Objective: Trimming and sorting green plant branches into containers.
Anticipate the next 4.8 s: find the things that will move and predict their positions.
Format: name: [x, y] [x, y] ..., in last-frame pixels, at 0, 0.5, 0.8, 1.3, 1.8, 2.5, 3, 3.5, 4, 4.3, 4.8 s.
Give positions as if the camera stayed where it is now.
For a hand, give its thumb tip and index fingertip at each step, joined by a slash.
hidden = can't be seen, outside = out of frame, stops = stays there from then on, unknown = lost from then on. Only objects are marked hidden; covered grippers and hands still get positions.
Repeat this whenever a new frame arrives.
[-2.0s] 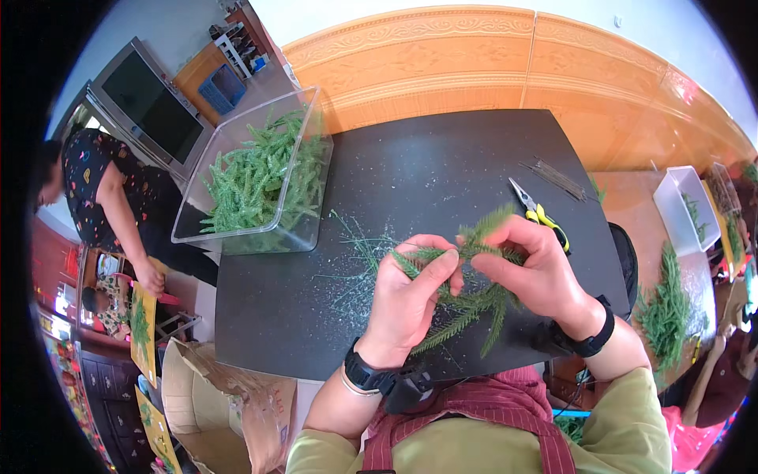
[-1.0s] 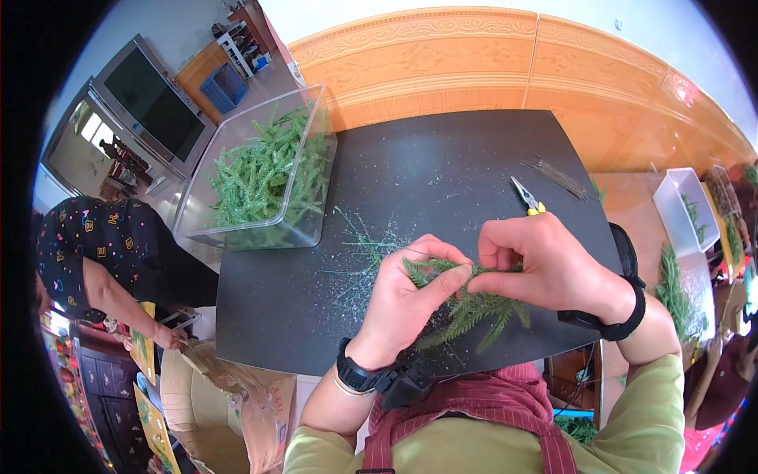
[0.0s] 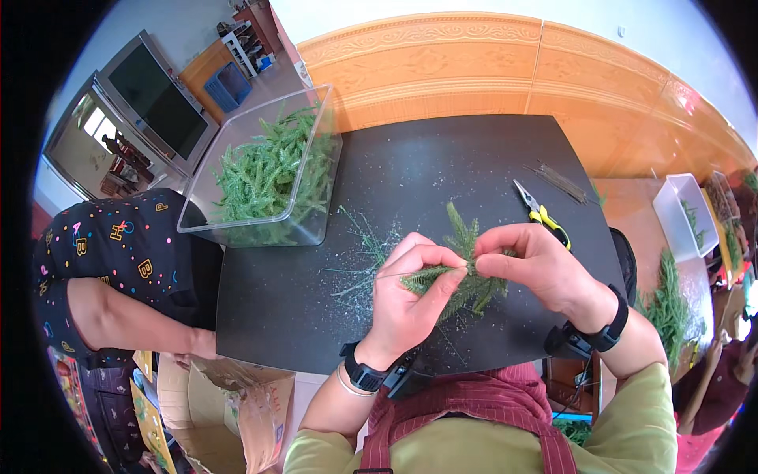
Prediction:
green artificial pine branch: [464, 273] [443, 290] [365, 344] [320, 334] [378, 298] [434, 300] [438, 305] [427, 301] [425, 286] [432, 294] [432, 290]
left hand: [460, 272]/[454, 267] [431, 278]/[425, 270] [348, 342]/[338, 339] [302, 329]/[299, 325] [364, 289]/[357, 279] [419, 283]/[414, 276] [431, 289]/[432, 282] [418, 272]/[421, 267] [417, 288]/[417, 282] [420, 289]/[418, 286] [418, 273]/[422, 268]
right hand: [479, 265]/[471, 260] [454, 271]/[437, 255] [315, 208]/[307, 181] [286, 244]/[276, 207] [386, 298]/[376, 273] [439, 276]/[441, 285] [453, 302]/[459, 283] [434, 273]/[449, 256] [440, 285]/[432, 286] [439, 284]/[435, 273] [439, 275]/[438, 267]

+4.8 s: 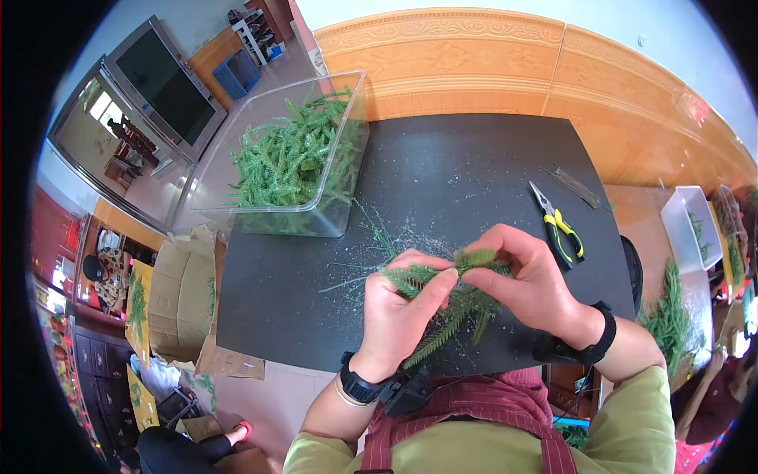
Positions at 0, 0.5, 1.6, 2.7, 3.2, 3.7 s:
green artificial pine branch: [462, 292] [465, 295] [474, 307] [484, 298] [483, 287] [514, 277]
left hand: [448, 273]/[451, 268] [453, 283]/[457, 275] [467, 288]/[470, 284] [478, 298]/[467, 270] [462, 289]/[458, 270] [495, 281]/[489, 266]
right hand: [470, 276]/[470, 267] [479, 267]/[465, 282] [486, 290]/[487, 288] [506, 285]/[496, 264] [500, 278]/[489, 254] [525, 272]/[520, 251]

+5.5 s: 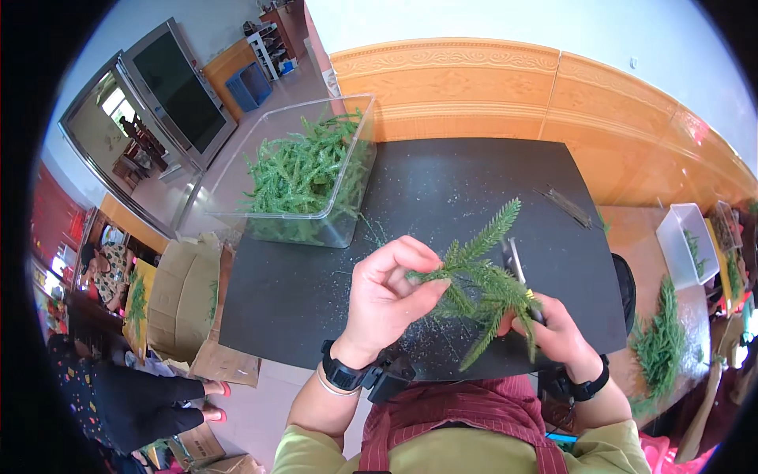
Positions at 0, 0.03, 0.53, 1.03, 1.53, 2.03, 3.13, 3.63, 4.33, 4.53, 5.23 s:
green artificial pine branch: [476, 275] [475, 276] [477, 280] [478, 284] [468, 263] [469, 258] [470, 261] [469, 266] [462, 262] [454, 258] [459, 267]
yellow and black needle-nose pliers: [526, 294] [523, 299] [501, 309] [500, 311] [568, 295] [498, 335] [495, 311] [494, 312] [497, 310] [512, 328] [481, 297]
left hand: [445, 291]/[430, 272] [443, 291]/[429, 272] [444, 282]/[444, 275] [451, 278]/[448, 272] [440, 275]/[441, 265] [439, 277]/[443, 273] [441, 275]/[445, 263] [440, 279]/[443, 269] [436, 273]/[435, 262] [426, 268]/[420, 256] [435, 275]/[427, 266]
right hand: [512, 326]/[501, 318] [511, 328]/[501, 319] [509, 331]/[496, 319] [506, 337]/[495, 336] [557, 325]/[549, 320] [507, 365]/[493, 360] [497, 336]/[492, 332] [498, 335]/[500, 328] [503, 339]/[504, 332] [515, 352]/[520, 345] [476, 324]/[472, 305]

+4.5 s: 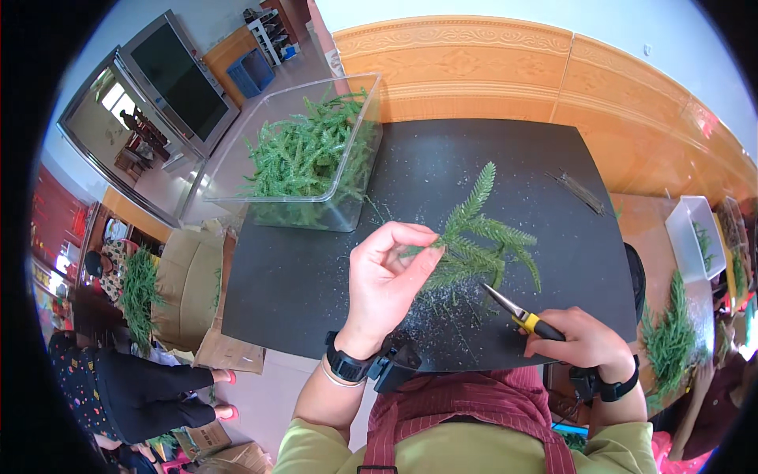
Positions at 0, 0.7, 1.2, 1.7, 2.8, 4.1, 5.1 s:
green artificial pine branch: [467, 244] [473, 254] [473, 247] [473, 246] [491, 255] [494, 254] [497, 260]
yellow and black needle-nose pliers: [526, 320] [493, 288] [488, 285] [493, 278] [509, 293] [516, 289] [524, 290]
left hand: [436, 255]/[430, 242] [445, 263]/[437, 252] [445, 259]/[435, 250] [444, 258]/[436, 247] [462, 264]/[450, 257] stops
right hand: [530, 347]/[535, 339] [489, 316]/[485, 295] [494, 318]/[480, 304] [496, 309]/[497, 297] [517, 327]/[502, 316] [524, 322]/[520, 306] [527, 313]/[534, 299]

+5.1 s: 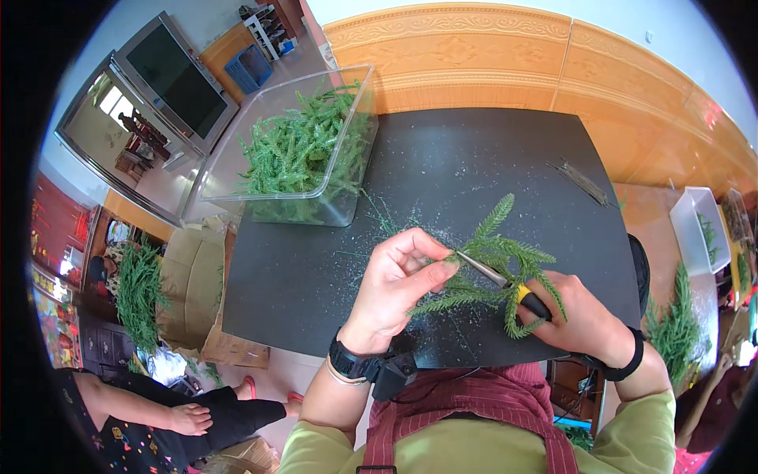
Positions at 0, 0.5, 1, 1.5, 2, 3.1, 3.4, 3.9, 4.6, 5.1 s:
yellow and black needle-nose pliers: [518, 290] [505, 302] [503, 304] [510, 298] [508, 300] [503, 309] [504, 308] [507, 302] [510, 305] [502, 306]
left hand: [454, 268]/[440, 257] [456, 265]/[442, 253] [456, 267]/[441, 255] [458, 266]/[444, 256] [456, 268]/[443, 259] [460, 266]/[448, 256] [460, 266]/[451, 259] [462, 269]/[454, 263] [465, 272]/[452, 265] [465, 265]/[455, 253]
right hand: [520, 315]/[528, 300] [511, 337]/[500, 327] [510, 336]/[498, 334] [512, 323]/[521, 317] [510, 325]/[521, 321] [514, 341]/[508, 358] [511, 339]/[505, 351] [511, 331]/[500, 325] [511, 333]/[505, 326] [501, 337]/[488, 329]

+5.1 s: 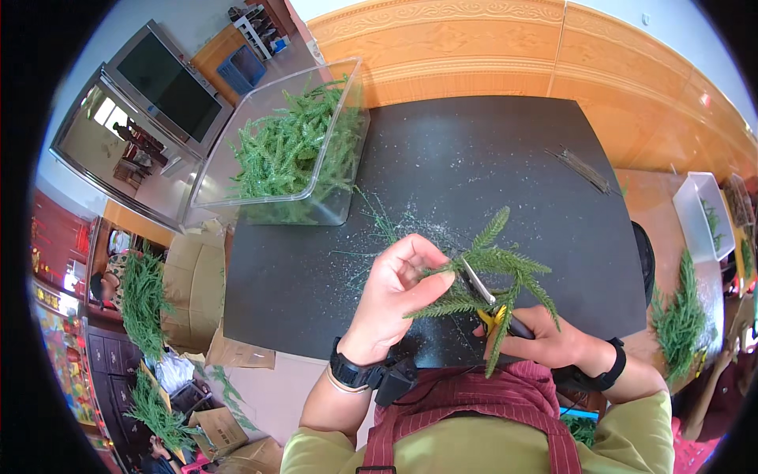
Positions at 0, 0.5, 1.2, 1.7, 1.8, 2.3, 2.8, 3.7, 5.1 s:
green artificial pine branch: [486, 268] [475, 267] [469, 261] [427, 269] [417, 270] [410, 254] [416, 245] [416, 239] [423, 254]
yellow and black needle-nose pliers: [495, 313] [493, 309] [496, 310] [496, 344] [488, 346] [486, 321] [482, 301] [479, 298] [497, 291]
left hand: [452, 274]/[440, 261] [444, 257]/[435, 256] [433, 251]/[439, 242] [386, 285]/[392, 250] [394, 291]/[394, 258] [402, 268]/[395, 255] [415, 268]/[410, 247] [413, 257]/[408, 239] [429, 258]/[427, 246]
right hand: [495, 346]/[482, 337] [493, 342]/[484, 323] [496, 347]/[500, 336] [498, 376]/[494, 364] [492, 378]/[487, 367] [489, 354]/[483, 338] [483, 331]/[500, 330] [483, 322]/[481, 337] [498, 324]/[507, 323]

